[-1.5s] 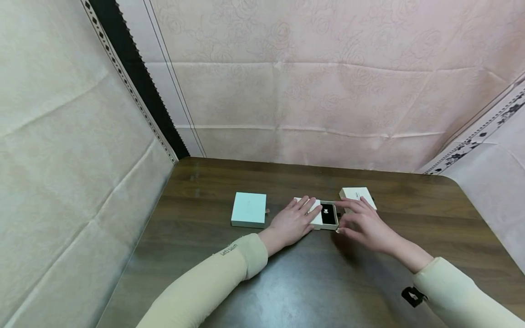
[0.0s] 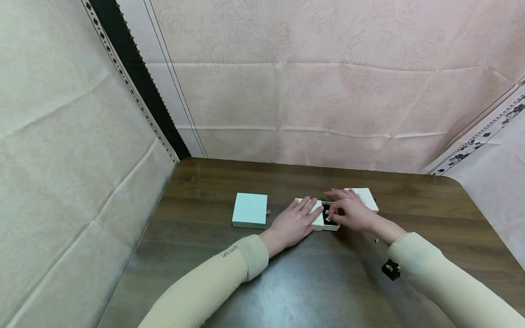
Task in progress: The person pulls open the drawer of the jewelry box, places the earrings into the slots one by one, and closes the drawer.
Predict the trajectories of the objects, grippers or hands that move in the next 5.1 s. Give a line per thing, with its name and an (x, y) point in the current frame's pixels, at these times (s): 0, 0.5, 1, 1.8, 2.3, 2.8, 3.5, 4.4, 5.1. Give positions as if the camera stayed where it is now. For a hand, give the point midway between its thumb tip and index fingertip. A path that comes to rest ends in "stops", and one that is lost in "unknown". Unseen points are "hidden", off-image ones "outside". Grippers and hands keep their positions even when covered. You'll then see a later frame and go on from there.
right hand: (329, 219) (330, 218) (331, 216) (337, 211) (339, 214) (339, 218) (339, 218) (332, 218) (322, 217)

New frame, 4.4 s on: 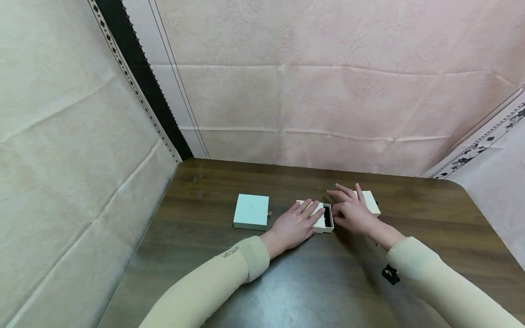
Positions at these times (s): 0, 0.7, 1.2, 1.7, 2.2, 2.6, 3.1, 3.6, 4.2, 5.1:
white jewelry box with drawer: (364, 202) (364, 202) (364, 202) (364, 202) (365, 206) (364, 206) (362, 206) (360, 209) (359, 217) (356, 220)
right hand: (333, 220) (324, 219) (325, 219) (341, 211) (358, 207) (357, 206) (352, 205) (349, 207) (348, 216) (347, 219)

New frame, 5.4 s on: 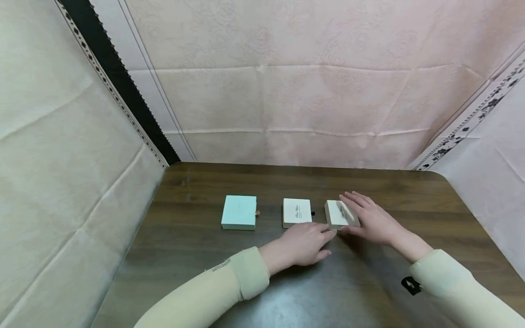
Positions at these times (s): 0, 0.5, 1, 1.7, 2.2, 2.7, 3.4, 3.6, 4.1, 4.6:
white jewelry box with drawer: (342, 214) (343, 215) (344, 216) (344, 215) (344, 215) (347, 215) (352, 215) stops
left hand: (332, 242) (342, 221) (349, 219) stops
right hand: (339, 213) (357, 213) (364, 216) (357, 214) (355, 216) (362, 217) (370, 217) (372, 217) (374, 218) (379, 225)

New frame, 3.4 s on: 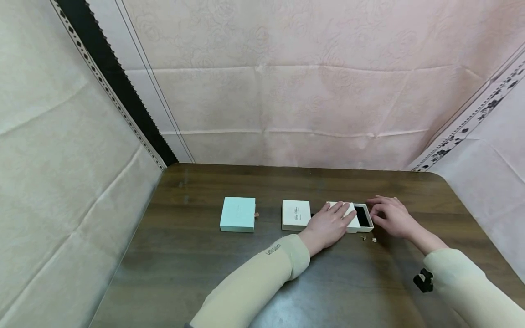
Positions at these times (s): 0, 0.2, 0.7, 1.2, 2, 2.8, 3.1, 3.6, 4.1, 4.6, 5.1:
small stud earring: (364, 238) (364, 238) (364, 238) (364, 238) (364, 238) (364, 239) (364, 238) (363, 239) (366, 230) (364, 215) (362, 213)
right hand: (370, 219) (372, 219) (374, 219) (379, 227) (367, 238) (364, 240) (364, 240) (364, 240) (366, 232) (365, 217) (363, 214)

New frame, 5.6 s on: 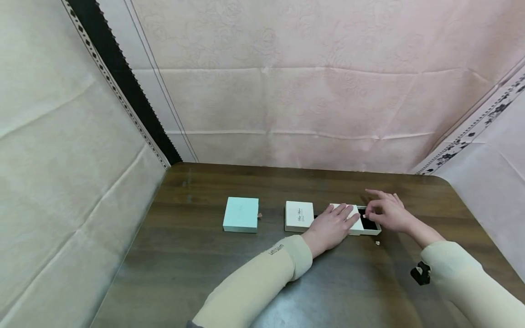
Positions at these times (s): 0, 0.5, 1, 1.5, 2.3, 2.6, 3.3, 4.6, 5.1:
right hand: (366, 216) (364, 217) (366, 216) (366, 215) (366, 214) (366, 214) (375, 224) (379, 244) (377, 243)

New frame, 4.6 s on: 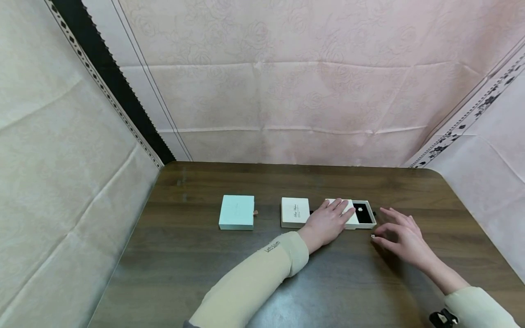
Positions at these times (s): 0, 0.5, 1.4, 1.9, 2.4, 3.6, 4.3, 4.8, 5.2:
small stud earring: (372, 236) (372, 235) (373, 237) (376, 238) (378, 239) (370, 217) (361, 215) stops
right hand: (374, 238) (372, 237) (374, 239) (377, 240) (379, 241) (370, 218) (360, 216) stops

